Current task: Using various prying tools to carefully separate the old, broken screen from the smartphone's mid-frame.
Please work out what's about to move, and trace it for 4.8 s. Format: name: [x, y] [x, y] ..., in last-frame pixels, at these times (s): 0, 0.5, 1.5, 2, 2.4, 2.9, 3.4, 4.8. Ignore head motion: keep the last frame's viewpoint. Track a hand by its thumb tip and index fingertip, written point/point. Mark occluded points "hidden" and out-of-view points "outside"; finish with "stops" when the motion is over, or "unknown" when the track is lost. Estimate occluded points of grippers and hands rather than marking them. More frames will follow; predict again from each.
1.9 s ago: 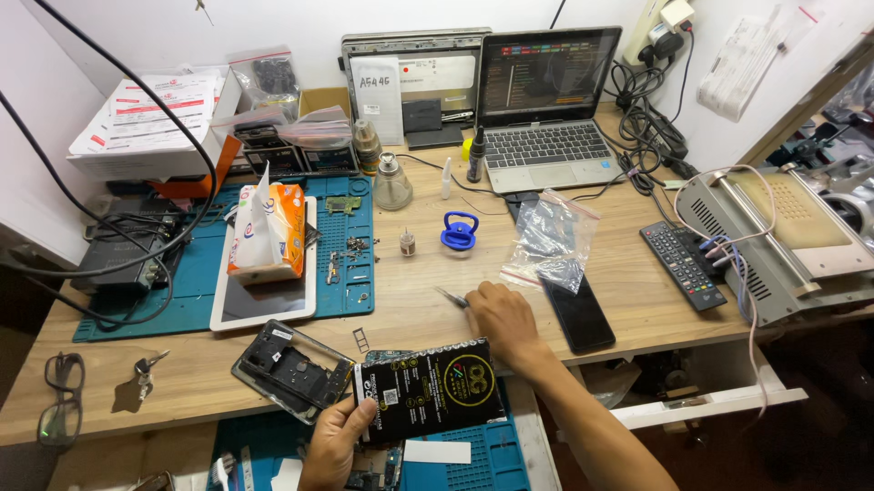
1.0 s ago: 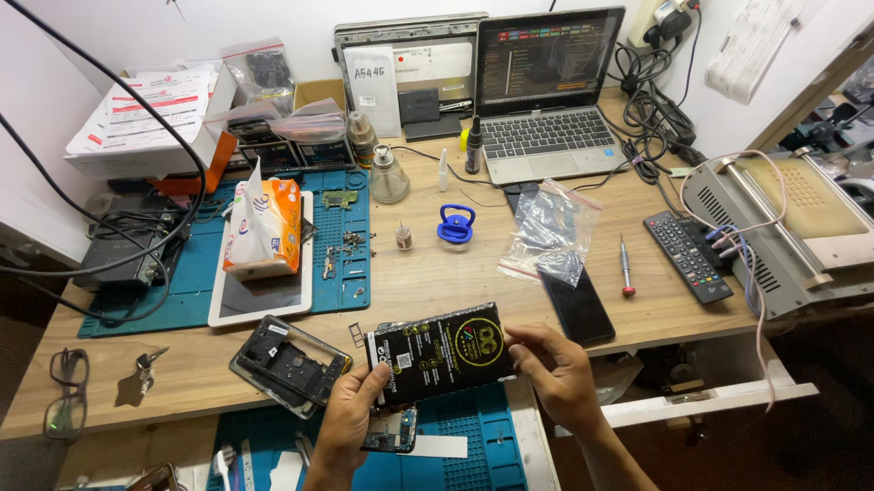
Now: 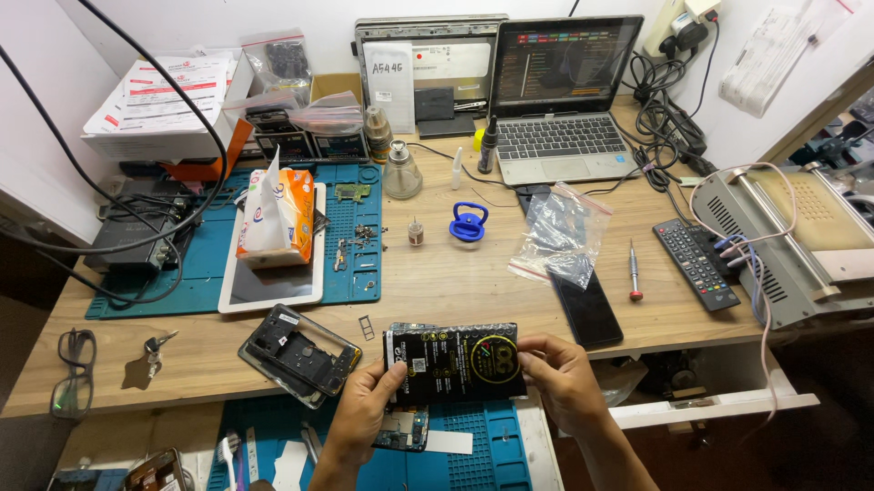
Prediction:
black and yellow screen packaging sleeve: [455, 363] [465, 360] [519, 322] [519, 310] [515, 305] [516, 289] [575, 276] [575, 276]
replacement screen with teal backing: hidden hidden [617, 340] [633, 339] [639, 330] [665, 313] [670, 336] [497, 353]
phone mid-frame with orange flex cables: [404, 423] [412, 418] [462, 345] [469, 337] [464, 336] [468, 329] [473, 319] [431, 368]
left hand: [402, 364]/[420, 355] [415, 363]/[430, 365] [464, 308]/[481, 320] [467, 300]/[481, 302] [462, 302]/[474, 303] [465, 294]/[476, 293] [488, 320]/[453, 271] [429, 358]/[424, 328]
right hand: [519, 359]/[514, 348] [524, 352]/[513, 338] [665, 334]/[674, 344] [689, 340]/[695, 353] [692, 337]/[693, 345] [719, 339]/[718, 350] [729, 363]/[731, 377] [499, 389]/[510, 361]

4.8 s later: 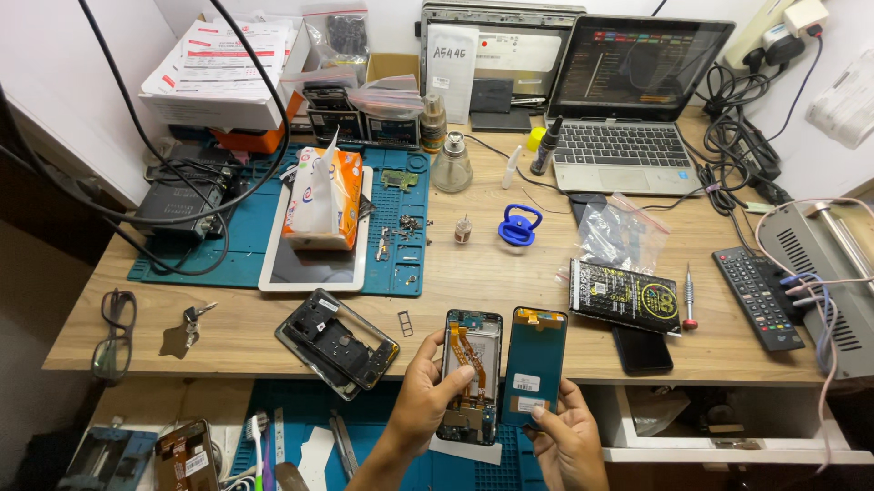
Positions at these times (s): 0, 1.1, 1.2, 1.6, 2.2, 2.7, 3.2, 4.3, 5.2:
black and yellow screen packaging sleeve: [624, 296] [624, 296] [624, 296] [624, 296] [624, 296] [624, 296] [631, 290] [587, 344] [587, 344]
replacement screen with teal backing: [534, 366] [540, 382] [549, 388] [599, 393] [665, 414] [626, 372] [637, 353] [607, 338] [590, 346]
phone mid-frame with orange flex cables: [470, 376] [475, 384] [475, 386] [480, 371] [496, 327] [498, 328] [484, 330] [483, 328] [465, 329]
left hand: [471, 367]/[466, 333] [478, 369]/[475, 338] [479, 371]/[478, 342] [512, 401]/[484, 334] [502, 359]/[509, 300] [504, 358]/[511, 288] [599, 329]/[613, 264] [523, 361]/[518, 290] [547, 389]/[536, 299]
right hand: [534, 404]/[546, 376] [542, 409]/[547, 387] [548, 404]/[554, 391] [594, 411]/[587, 372] [662, 426]/[655, 392] [629, 376]/[613, 358] [643, 356]/[626, 330] [622, 364]/[604, 323] [577, 371]/[578, 313]

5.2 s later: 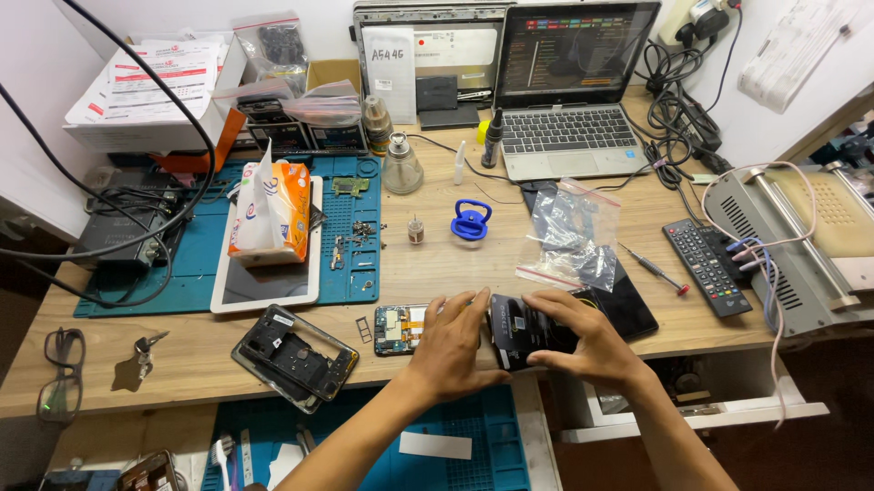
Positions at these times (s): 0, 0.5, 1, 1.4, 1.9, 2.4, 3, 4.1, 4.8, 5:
replacement screen with teal backing: [538, 331] [537, 326] [532, 325] [532, 327] [535, 329] [536, 329] [528, 325] [493, 302] [509, 324] [512, 323]
left hand: [506, 379]/[487, 291] [465, 337]/[453, 299] [455, 323]/[451, 316] [455, 321]/[457, 310] [467, 324]/[459, 315] [461, 319]/[458, 315] [453, 311]/[451, 314] [444, 305]/[436, 297] [459, 327]/[452, 302] [465, 329]/[456, 304]
right hand: [529, 358]/[524, 301] [523, 350]/[521, 298] [517, 350]/[513, 297] [514, 355]/[512, 298] [519, 358]/[517, 301] [521, 360]/[518, 304] [511, 359]/[514, 297] [483, 328]/[465, 275] [493, 355]/[479, 296] [478, 320]/[468, 277]

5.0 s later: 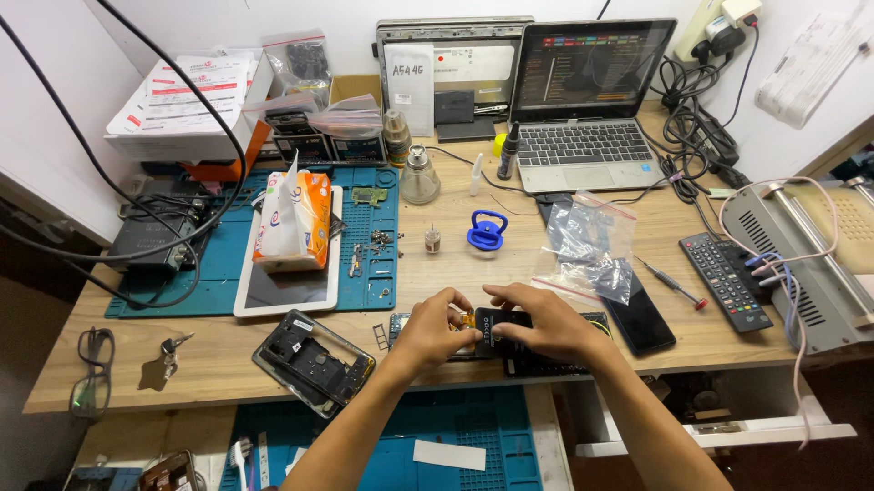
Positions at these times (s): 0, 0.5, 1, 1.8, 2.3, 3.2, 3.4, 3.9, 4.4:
left hand: [480, 338]/[472, 314] [471, 347]/[474, 303] [465, 321]/[471, 320] [468, 321]/[472, 320] [471, 328]/[475, 320] stops
right hand: [493, 330]/[484, 287] [494, 318]/[476, 294] [491, 319]/[475, 297] [483, 324]/[486, 328] [488, 323]/[491, 328] [482, 323]/[483, 328] stops

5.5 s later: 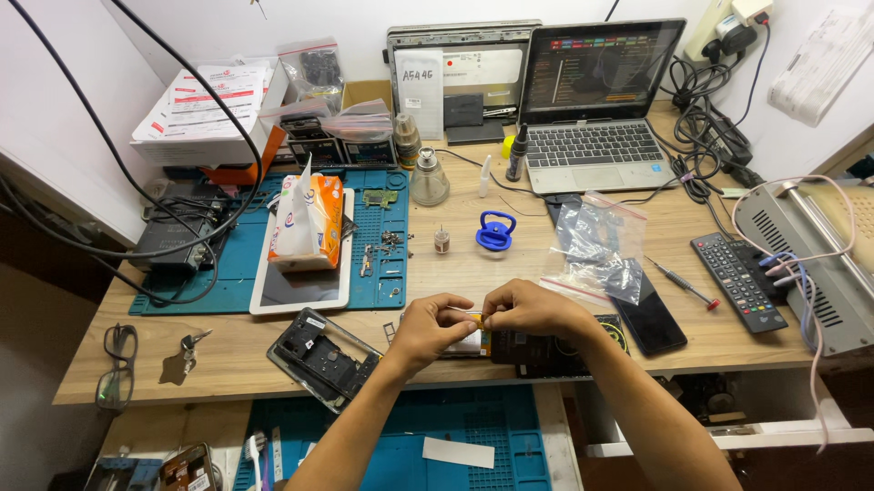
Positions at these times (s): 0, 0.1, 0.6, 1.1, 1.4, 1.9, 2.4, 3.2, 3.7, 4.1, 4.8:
left hand: [474, 331]/[476, 308] [473, 329]/[476, 306] [473, 330]/[474, 306] [473, 333]/[476, 308] [473, 336]/[476, 307] [472, 328]/[471, 297] [476, 327]/[477, 294] [466, 334]/[477, 298] [502, 373]/[492, 291] [516, 369]/[504, 293] [522, 358]/[502, 294]
right hand: [489, 325]/[488, 330] [490, 325]/[487, 330] [488, 325]/[486, 331] [489, 328]/[490, 333] [487, 329]/[488, 334] [489, 328]/[492, 333] [491, 328]/[492, 334] [502, 324]/[490, 305] [504, 327]/[487, 301] [511, 323]/[501, 301] [537, 367]/[517, 297]

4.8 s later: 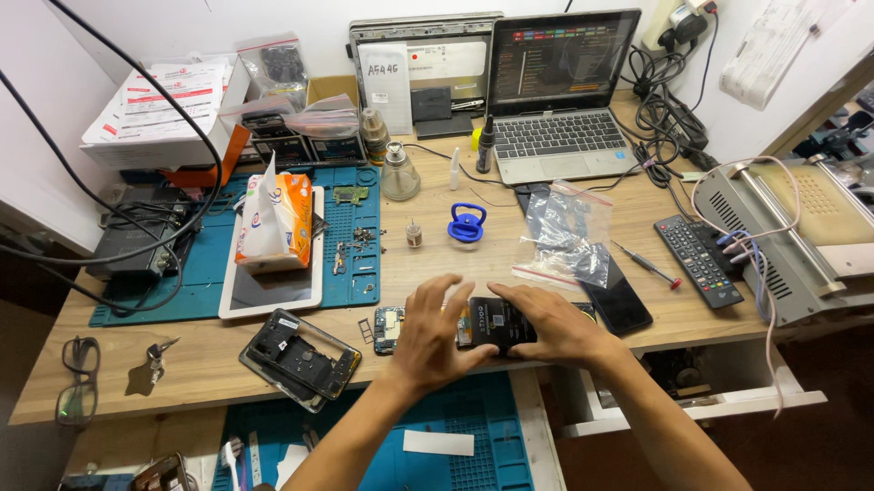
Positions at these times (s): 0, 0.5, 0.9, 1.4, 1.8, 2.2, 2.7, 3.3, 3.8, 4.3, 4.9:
black and yellow screen packaging sleeve: [546, 334] [541, 338] [535, 346] [517, 341] [496, 324] [507, 322] stops
replacement screen with teal backing: [522, 327] [523, 318] [510, 312] [500, 309] [509, 313] [514, 314] [522, 317] stops
left hand: [494, 345]/[472, 283] [524, 430]/[529, 391] [527, 425]/[523, 372] [522, 411]/[497, 353] [515, 408]/[491, 357] [509, 407]/[493, 360] [508, 410]/[495, 361] [506, 413]/[493, 364] [408, 389]/[392, 380] [410, 381]/[389, 339] [406, 376]/[387, 338]
right hand: [510, 353]/[488, 286] [520, 347]/[490, 283] [507, 347]/[478, 279] [496, 343]/[468, 275] [509, 347]/[476, 284] [513, 346]/[479, 284] [521, 353]/[489, 288] [518, 357]/[493, 290] [495, 368]/[488, 340] [436, 382]/[432, 365] [401, 356]/[394, 322]

